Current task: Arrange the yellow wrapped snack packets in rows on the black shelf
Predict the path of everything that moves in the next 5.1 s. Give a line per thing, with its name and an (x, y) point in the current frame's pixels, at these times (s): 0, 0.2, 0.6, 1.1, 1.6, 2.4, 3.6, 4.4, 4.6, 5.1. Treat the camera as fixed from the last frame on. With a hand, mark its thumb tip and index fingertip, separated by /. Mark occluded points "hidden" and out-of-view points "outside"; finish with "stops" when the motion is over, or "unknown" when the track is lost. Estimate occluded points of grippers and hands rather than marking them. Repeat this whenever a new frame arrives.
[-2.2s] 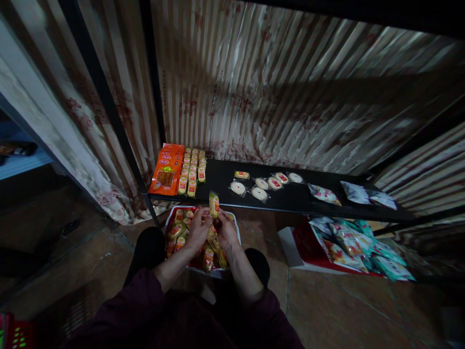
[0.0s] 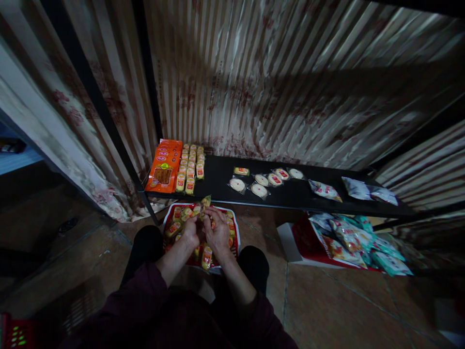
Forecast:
yellow wrapped snack packet: (205, 207) (205, 207) (205, 201) (207, 195) (205, 187) (202, 180) stops
right hand: (208, 216)/(203, 212) (209, 215)/(205, 210) (210, 210)/(208, 204) (206, 204)/(206, 198) (206, 195)/(203, 190) (205, 185)/(205, 182) (206, 183)/(205, 179) (195, 191)/(191, 187) (195, 189)/(191, 185) (196, 189)/(190, 183)

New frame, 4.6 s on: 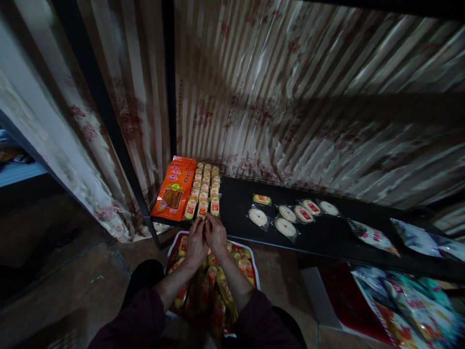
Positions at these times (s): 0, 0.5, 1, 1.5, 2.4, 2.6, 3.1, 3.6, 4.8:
yellow wrapped snack packet: hidden hidden hidden hidden hidden hidden (214, 281) (216, 282) (224, 264)
left hand: (203, 234)/(207, 221) (201, 233)/(205, 219) (202, 238)/(209, 228) (222, 289)/(222, 268) unknown
right hand: (208, 221)/(203, 214) (209, 221)/(201, 212) (213, 233)/(206, 224) (231, 276)/(227, 263) (226, 297)/(226, 279) (222, 296)/(221, 279) (228, 290)/(224, 276) (224, 283)/(224, 268) (231, 279)/(229, 267)

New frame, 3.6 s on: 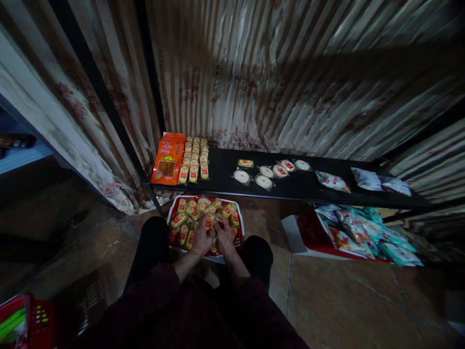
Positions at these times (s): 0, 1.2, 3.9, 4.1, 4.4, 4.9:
yellow wrapped snack packet: (209, 222) (212, 206) (212, 214) (212, 212) (210, 206) (211, 206)
left hand: (211, 230)/(210, 213) (214, 214)/(211, 207) (211, 212)/(210, 211) (211, 210)/(209, 210) (210, 212)/(207, 206) (206, 212)/(208, 208)
right hand: (215, 221)/(215, 214) (218, 213)/(217, 208) (219, 215)/(215, 210) (220, 215)/(216, 211) (216, 213)/(213, 209) (210, 212)/(210, 209)

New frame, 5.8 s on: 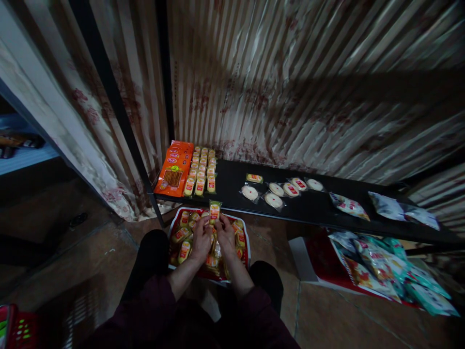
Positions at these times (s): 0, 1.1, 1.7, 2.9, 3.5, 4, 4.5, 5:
yellow wrapped snack packet: (214, 212) (212, 189) stops
left hand: (209, 227)/(211, 219) (210, 203)/(213, 193) (210, 204)/(213, 191) (207, 207)/(213, 195) (197, 236)/(197, 225) (187, 246)/(186, 232) (196, 248)/(198, 236) (200, 246)/(200, 235)
right hand: (217, 220)/(215, 214) (215, 195)/(214, 192) (214, 195)/(218, 187) (214, 196)/(217, 190) (206, 230)/(205, 222) (195, 247)/(193, 234) (206, 240)/(208, 232) (209, 244)/(208, 235)

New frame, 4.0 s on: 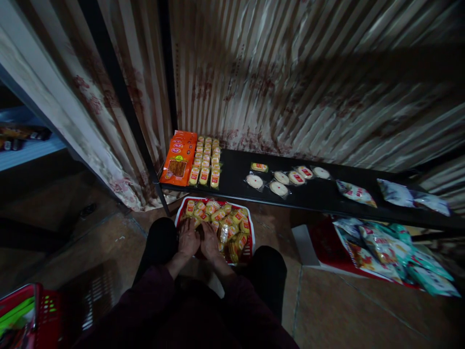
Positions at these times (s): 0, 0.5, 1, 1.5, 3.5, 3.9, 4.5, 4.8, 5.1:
yellow wrapped snack packet: hidden (206, 227) (209, 226) (210, 220) (213, 223) (211, 223) (213, 224) (214, 220) (216, 220)
left hand: (194, 233)/(193, 220) (203, 235)/(204, 223) (206, 233)/(206, 222) (211, 228)/(209, 219) unknown
right hand: (201, 233)/(200, 221) (212, 227)/(214, 220) (216, 230)/(213, 222) (216, 227)/(215, 220) stops

